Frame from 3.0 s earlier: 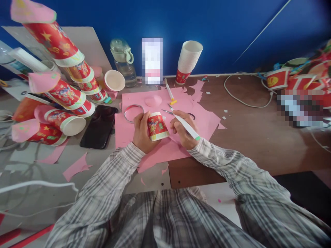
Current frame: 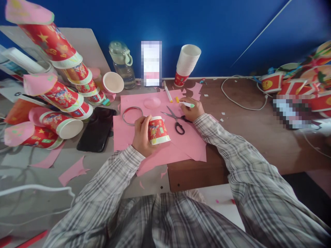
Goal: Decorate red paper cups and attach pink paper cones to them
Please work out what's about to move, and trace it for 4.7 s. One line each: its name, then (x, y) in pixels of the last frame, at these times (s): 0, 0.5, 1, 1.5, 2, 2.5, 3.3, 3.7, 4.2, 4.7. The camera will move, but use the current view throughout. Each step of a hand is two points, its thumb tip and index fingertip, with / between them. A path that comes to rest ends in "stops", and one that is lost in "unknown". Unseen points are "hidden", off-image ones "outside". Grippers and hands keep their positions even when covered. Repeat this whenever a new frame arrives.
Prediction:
white marker with green end: (187, 104) (183, 102) (177, 98) (173, 100) stops
white marker with yellow end: (168, 92) (168, 92) (168, 92) (168, 92) (168, 92) (168, 92) (168, 94) (171, 93) (177, 91) (190, 184)
yellow marker cap: (177, 99) (175, 95) (173, 88) stops
right hand: (179, 104)/(177, 103) (175, 101)/(173, 99) (177, 98)/(169, 92) (182, 95)/(175, 87) (174, 112)/(171, 111) (160, 119)/(156, 117) (167, 90)/(167, 87) (164, 94)/(162, 86) (171, 89)/(171, 85) (167, 115)/(164, 111)

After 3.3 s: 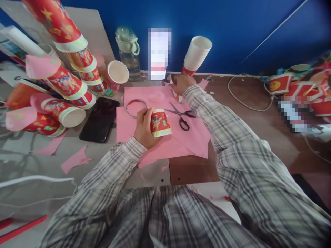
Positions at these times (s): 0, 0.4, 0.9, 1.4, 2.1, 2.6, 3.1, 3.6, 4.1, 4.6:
white marker with yellow end: (173, 88) (176, 87) (183, 85) (192, 178) (181, 178) (225, 108) (185, 123) (185, 124) stops
right hand: (172, 84)/(172, 81) (168, 88)/(166, 80) (177, 82)/(176, 79) (172, 108)/(169, 104) (183, 170)/(179, 172) (214, 113)/(220, 110) (174, 122)/(171, 124) (174, 125)/(172, 126) (173, 126)/(171, 128) (172, 127)/(171, 127)

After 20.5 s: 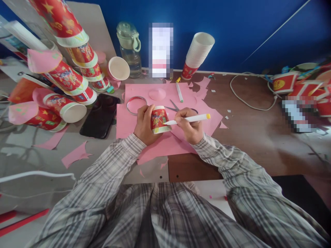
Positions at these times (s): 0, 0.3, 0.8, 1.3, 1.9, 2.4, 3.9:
red decorated paper cup: (160, 120) (160, 119) (160, 120) (160, 119) (158, 118) (156, 116) (154, 114)
white marker with yellow end: (187, 119) (187, 117) (187, 116) (192, 115) (184, 114) (177, 117) (177, 116)
left hand: (168, 129)/(155, 105) (168, 128)/(155, 105) (167, 128)/(155, 105) (166, 128)/(155, 105) (164, 126)/(151, 103) (166, 128)/(145, 101) (164, 124)/(141, 99)
right hand: (171, 118)/(176, 122) (172, 115)/(176, 120) (173, 112)/(177, 119) (178, 108)/(176, 113) (168, 114)/(171, 101) (161, 125)/(163, 103) (164, 128)/(164, 108)

